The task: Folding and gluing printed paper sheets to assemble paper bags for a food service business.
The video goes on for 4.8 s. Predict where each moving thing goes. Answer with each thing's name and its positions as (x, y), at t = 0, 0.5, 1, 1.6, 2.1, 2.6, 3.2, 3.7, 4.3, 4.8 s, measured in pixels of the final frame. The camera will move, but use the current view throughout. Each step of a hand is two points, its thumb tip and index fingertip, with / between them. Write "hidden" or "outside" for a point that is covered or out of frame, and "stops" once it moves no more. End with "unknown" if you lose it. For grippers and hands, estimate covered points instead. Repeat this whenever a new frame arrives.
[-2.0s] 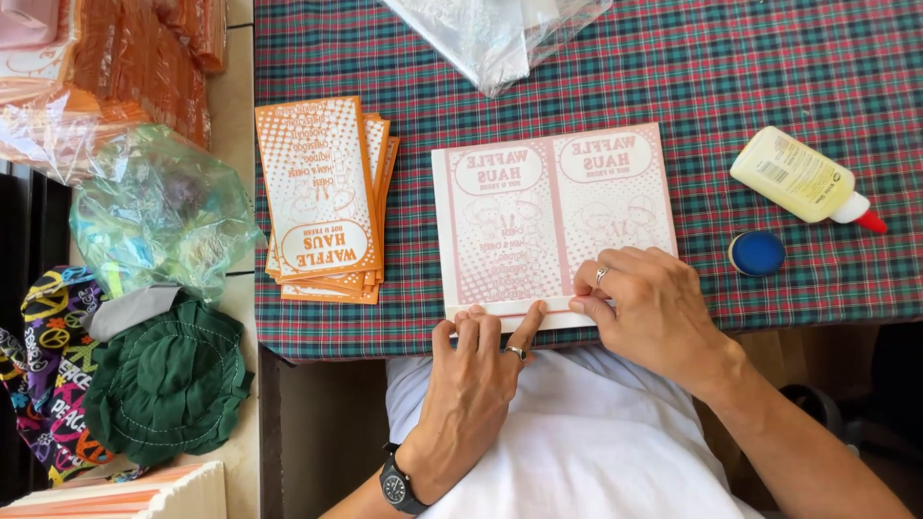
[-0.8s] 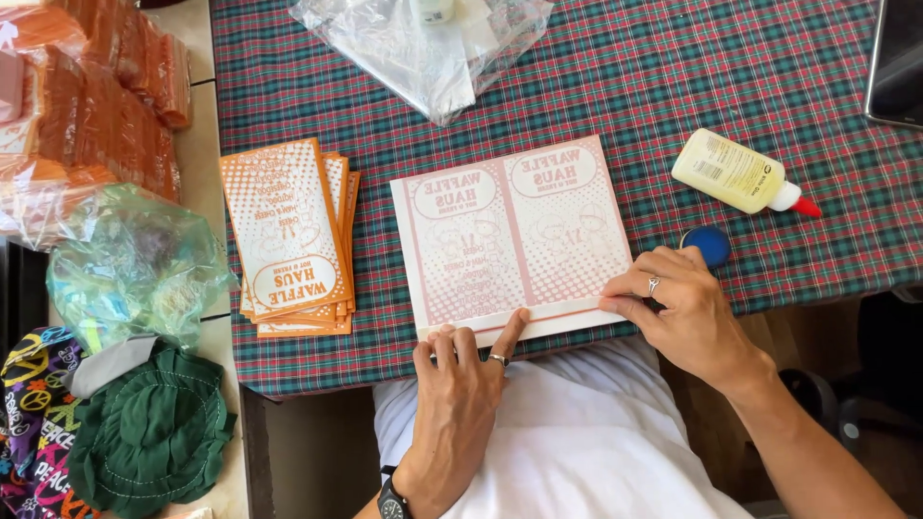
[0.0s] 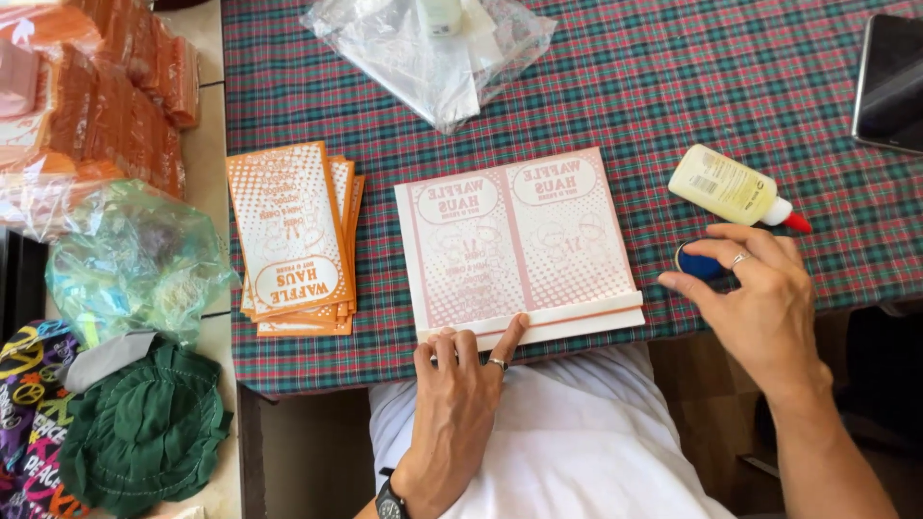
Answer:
printed Waffle Haus paper sheet: (518, 242) (513, 243) (508, 245) stops
small round blue-lidded jar: (701, 261) (584, 307) (614, 302) (616, 316) (526, 332) (469, 332) hidden hidden hidden hidden
left hand: (464, 355)/(524, 311) (474, 358)/(523, 310) (473, 359)/(520, 309) (486, 367)/(522, 314) (468, 369)/(472, 329) (484, 367)/(468, 314) (489, 354)/(484, 320) (452, 353)/(441, 324) (387, 356)/(410, 341) (412, 329)/(410, 358)
right hand: (669, 275)/(688, 249) (571, 332)/(570, 315) (596, 327)/(599, 310) (594, 334)/(595, 313) (512, 348)/(512, 329) (465, 357)/(471, 298) (515, 340)/(504, 331) (512, 339)/(502, 331) (510, 335)/(502, 331) (473, 336)/(489, 335)

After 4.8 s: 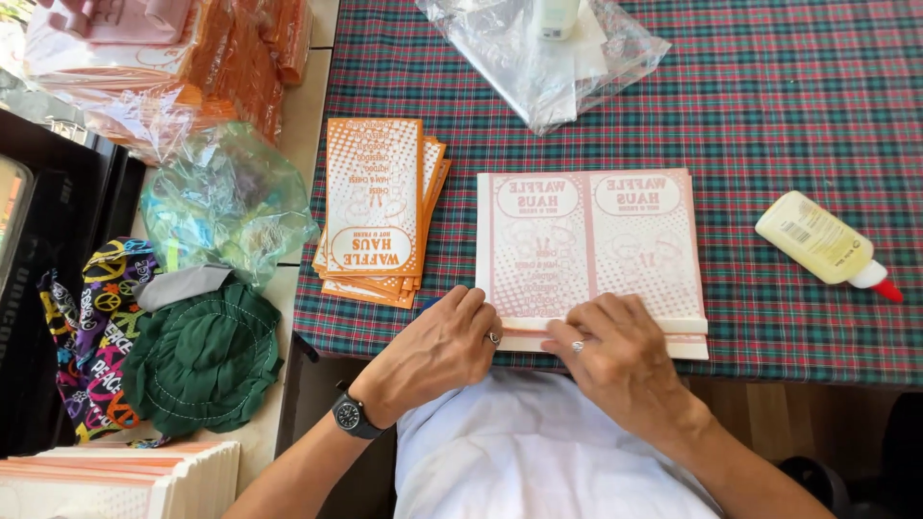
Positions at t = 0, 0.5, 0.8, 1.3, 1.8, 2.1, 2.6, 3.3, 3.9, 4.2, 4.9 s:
printed Waffle Haus paper sheet: (588, 252) (584, 258) (574, 250) (573, 230) (581, 238) (579, 237) (575, 234) (572, 230) (575, 230) (573, 235) (569, 238)
left hand: (481, 312)/(474, 339) (487, 325)/(511, 304) (528, 329)/(542, 324) (559, 330)/(561, 358) (564, 335)/(573, 347) (644, 343)/(618, 329) (638, 321)/(625, 323) (638, 316)/(627, 312) (636, 313)/(633, 299) (619, 328)/(603, 310) (509, 324)/(490, 335)
right hand: (540, 330)/(557, 332) (595, 337)/(580, 342) (634, 310)/(624, 319) (666, 331)/(668, 324) (677, 330)/(671, 334) (655, 337)/(661, 336) (670, 332)/(669, 327) (662, 322)/(670, 330) (688, 350)/(672, 346) (663, 359)/(659, 349) (601, 367)/(599, 333)

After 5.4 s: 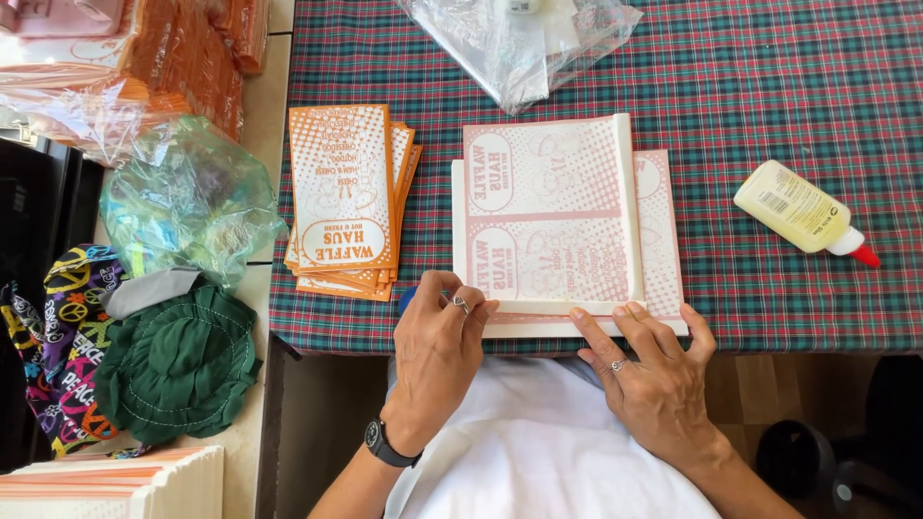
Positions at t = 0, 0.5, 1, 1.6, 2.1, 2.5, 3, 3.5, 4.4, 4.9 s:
small round blue-lidded jar: (410, 300) (410, 300) (410, 300) (410, 300) (430, 303) (539, 315) (488, 305) (436, 296) (504, 316) (545, 328)
left hand: (484, 299)/(474, 306) (480, 302)/(469, 309) (467, 304)/(474, 304) (461, 338)/(496, 313) (446, 309)/(432, 283) (536, 343)/(545, 313) (455, 328)/(458, 300) (466, 312)/(464, 291) (484, 333)/(497, 304) (557, 344)/(564, 308)
right hand: (583, 346)/(578, 315) (582, 343)/(577, 315) (582, 346)/(578, 316) (572, 351)/(564, 317) (572, 351)/(562, 319) (572, 350)/(565, 320) (581, 348)/(567, 319) (575, 358)/(630, 295) stops

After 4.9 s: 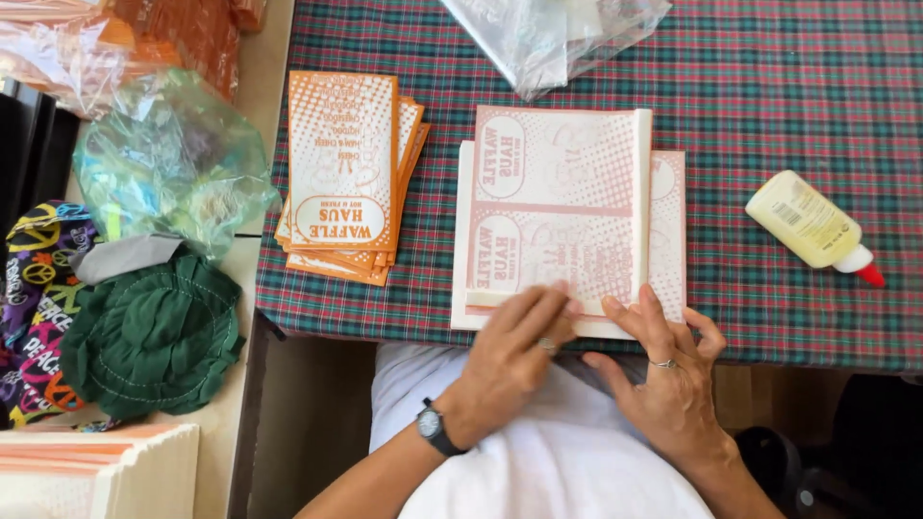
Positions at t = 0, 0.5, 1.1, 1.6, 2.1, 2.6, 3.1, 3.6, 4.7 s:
printed Waffle Haus paper sheet: (560, 211) (560, 206) (563, 206) (568, 210) (533, 233) (542, 295) (532, 357) (546, 355) (559, 364)
small round blue-lidded jar: (557, 326) (564, 310) (655, 319) (653, 323) (751, 304) stops
left hand: (563, 342)/(573, 305) (566, 331)/(563, 306) (558, 333)/(544, 304) (554, 335)/(546, 306) (574, 360)/(581, 353) (596, 441)/(623, 416) (582, 339)/(596, 295) (566, 319)/(568, 311) (577, 327)/(572, 315)
right hand: (586, 351)/(647, 292) (595, 365)/(592, 309) (641, 335)/(649, 318) (627, 334)/(633, 314) (723, 297)/(744, 284) (664, 305)/(638, 310) (611, 373)/(609, 341) (618, 391)/(620, 364) (638, 393)/(638, 381)

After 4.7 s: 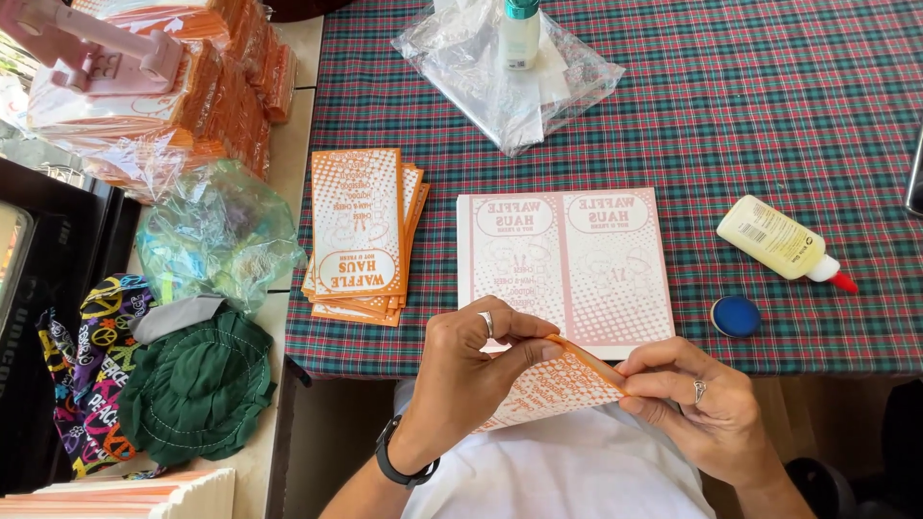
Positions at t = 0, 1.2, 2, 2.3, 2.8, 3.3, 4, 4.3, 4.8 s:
printed Waffle Haus paper sheet: (548, 382) (676, 308) (550, 270) stops
small round blue-lidded jar: (736, 316) (736, 316) (736, 316) (736, 316) (736, 316) (736, 316) (736, 316) (737, 322) (670, 331)
left hand: (557, 346)/(551, 335) (623, 311)/(630, 293) (522, 354)/(522, 347) (522, 353)/(518, 350) (527, 351)/(519, 350) (526, 350)/(518, 351) (527, 348)/(513, 357) (522, 342)/(515, 352) (524, 341)/(525, 343)
right hand: (625, 405)/(623, 394) (723, 325)/(744, 311) (597, 345)/(585, 342) (596, 348)/(583, 343) (593, 351)/(590, 338) (601, 351)/(591, 338) (694, 319)/(699, 297) (721, 334)/(732, 308) (555, 350)/(554, 338)

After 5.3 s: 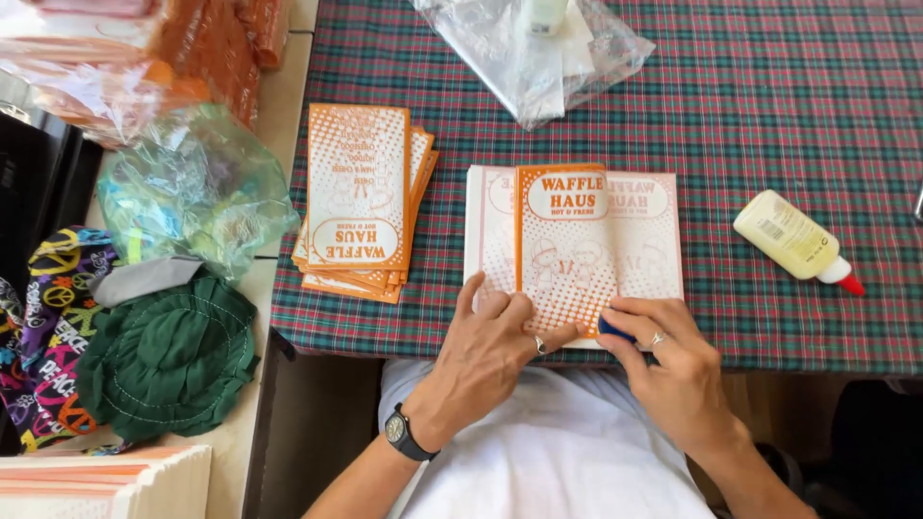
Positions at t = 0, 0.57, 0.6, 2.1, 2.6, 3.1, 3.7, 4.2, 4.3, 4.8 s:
printed Waffle Haus paper sheet: (565, 251) (570, 249) (568, 248) (569, 250) (570, 251) (572, 250) (562, 261) (440, 282) (376, 214) (371, 187)
small round blue-lidded jar: (616, 329) (604, 165) (603, 162) hidden (651, 320) (614, 145) (773, 303) (779, 295) (776, 295) hidden
left hand: (516, 333)/(580, 324) (520, 329)/(579, 319) (528, 330)/(577, 319) (532, 320)/(534, 328) (535, 323)/(535, 329) (538, 333)/(538, 327) (532, 352)/(542, 339) (343, 236)/(354, 215) (309, 131)/(294, 104) (421, 182)/(334, 111)
right hand: (607, 329)/(613, 311) (582, 175)/(594, 154) (582, 173)/(593, 152) (632, 317)/(630, 303) (630, 329)/(635, 312) (593, 163)/(602, 149) (753, 299)/(756, 293) (770, 288)/(791, 276) (764, 288)/(784, 278) (691, 308)/(721, 277)

